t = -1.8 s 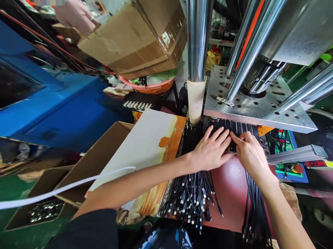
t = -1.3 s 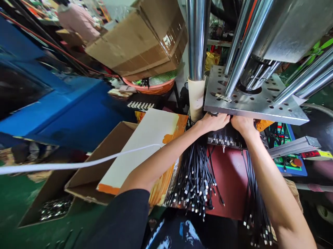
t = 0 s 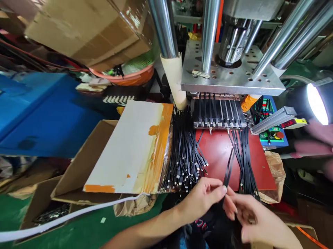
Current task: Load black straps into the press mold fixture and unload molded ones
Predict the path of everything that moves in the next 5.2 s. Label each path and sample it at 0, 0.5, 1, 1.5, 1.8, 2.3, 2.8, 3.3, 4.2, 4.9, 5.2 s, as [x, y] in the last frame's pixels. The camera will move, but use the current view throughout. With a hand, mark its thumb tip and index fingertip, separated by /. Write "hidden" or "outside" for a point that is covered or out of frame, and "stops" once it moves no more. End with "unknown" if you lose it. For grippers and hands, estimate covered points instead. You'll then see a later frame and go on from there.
pair of flat black straps: [228, 173] [222, 176] [220, 172] [232, 140] [226, 112] [227, 109] hidden hidden [225, 112] stops
left hand: [231, 189]/[237, 200] [231, 158]/[233, 162] [231, 157]/[230, 161] [220, 105]/[218, 112] [219, 114]/[222, 105] [224, 135]/[227, 123] [227, 114]/[224, 104] [216, 113]/[219, 105] [233, 187]/[235, 195] [236, 194]/[243, 218] [239, 173]/[239, 173]
right hand: [225, 221]/[222, 208] [223, 178]/[214, 173] [219, 167]/[222, 180] unknown

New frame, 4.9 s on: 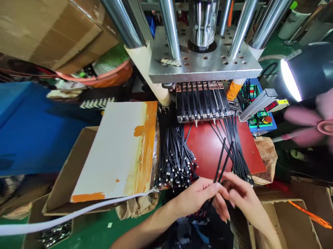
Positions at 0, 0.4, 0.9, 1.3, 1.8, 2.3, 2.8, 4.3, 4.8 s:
pair of flat black straps: [222, 166] [216, 170] [210, 168] [209, 148] [221, 105] [219, 104] hidden [225, 102] [225, 102]
left hand: [221, 183]/[231, 204] [221, 163]/[223, 162] [223, 154]/[216, 153] [214, 113]/[208, 119] [212, 103]/[214, 93] [214, 120]/[218, 113] [222, 125]/[222, 111] [176, 183]/[181, 192] [178, 182]/[182, 192]
right hand: [225, 194]/[218, 183] [214, 171]/[214, 180] [211, 165]/[211, 173] [206, 168]/[213, 178] [216, 96]/[221, 102] [214, 94]/[219, 102] [227, 98]/[222, 96] [230, 180]/[233, 187] unknown

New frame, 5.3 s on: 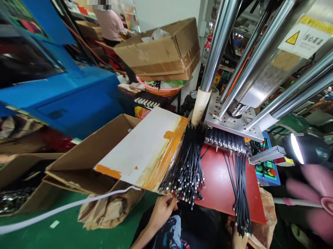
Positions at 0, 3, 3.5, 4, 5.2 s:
left hand: [179, 195]/[177, 210] [177, 167]/[178, 166] stops

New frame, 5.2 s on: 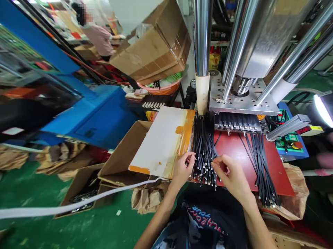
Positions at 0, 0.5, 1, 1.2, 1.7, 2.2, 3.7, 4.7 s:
bunch of molded black straps: hidden hidden hidden hidden hidden hidden [238, 161] [212, 167]
left hand: [194, 156]/[196, 155] [194, 156]/[196, 156] [193, 147]/[194, 143] [193, 145]/[193, 141] [194, 145]/[194, 141] [195, 145]/[195, 142] [220, 166]/[245, 177] [206, 187]/[205, 202]
right hand: [213, 165]/[214, 169] [217, 162]/[215, 161] [221, 162]/[219, 161] [226, 162]/[222, 159] [269, 161]/[269, 160] [266, 146]/[264, 143] [251, 147]/[248, 147] [212, 165]/[205, 165]

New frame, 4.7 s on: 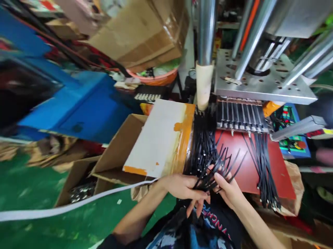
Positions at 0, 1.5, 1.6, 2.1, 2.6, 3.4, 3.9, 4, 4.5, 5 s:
bunch of molded black straps: [214, 174] [165, 136] stops
pair of flat black straps: hidden hidden hidden hidden [232, 167] [261, 168] [239, 175] [240, 174] [228, 158] [225, 115]
left hand: [208, 200]/[206, 212] [154, 138]/[157, 134] [156, 140]/[159, 136] [213, 199]/[220, 192] [243, 179]/[244, 188] [249, 197]/[249, 205] [254, 161]/[255, 165] [255, 162]/[252, 165] [247, 140]/[236, 146] [222, 106]/[220, 101]
right hand: [215, 172]/[206, 169] [177, 133]/[180, 130] [196, 144]/[198, 142] [224, 168]/[225, 172] [257, 184]/[263, 194] [253, 175]/[244, 177] [244, 177]/[237, 169] [242, 174]/[236, 168] [224, 163]/[230, 174] [227, 114]/[233, 122]

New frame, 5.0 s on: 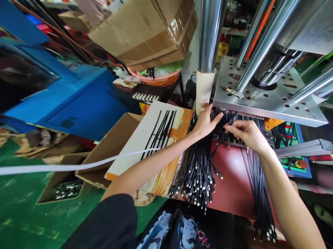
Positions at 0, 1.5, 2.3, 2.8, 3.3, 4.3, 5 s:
pair of flat black straps: hidden hidden [221, 178] [233, 180] [239, 180] [242, 183] [236, 191]
left hand: [221, 116]/[220, 110] [226, 113]/[225, 113] [228, 229]/[229, 203] [240, 197]/[241, 201] [247, 199]/[246, 202] [239, 208]/[242, 211] [251, 182]/[244, 180]
right hand: [226, 128]/[232, 137] [234, 110]/[229, 106] [227, 198]/[229, 200] [259, 205]/[259, 212] [258, 201]/[258, 205] [241, 187]/[236, 194] [233, 194]/[231, 193]

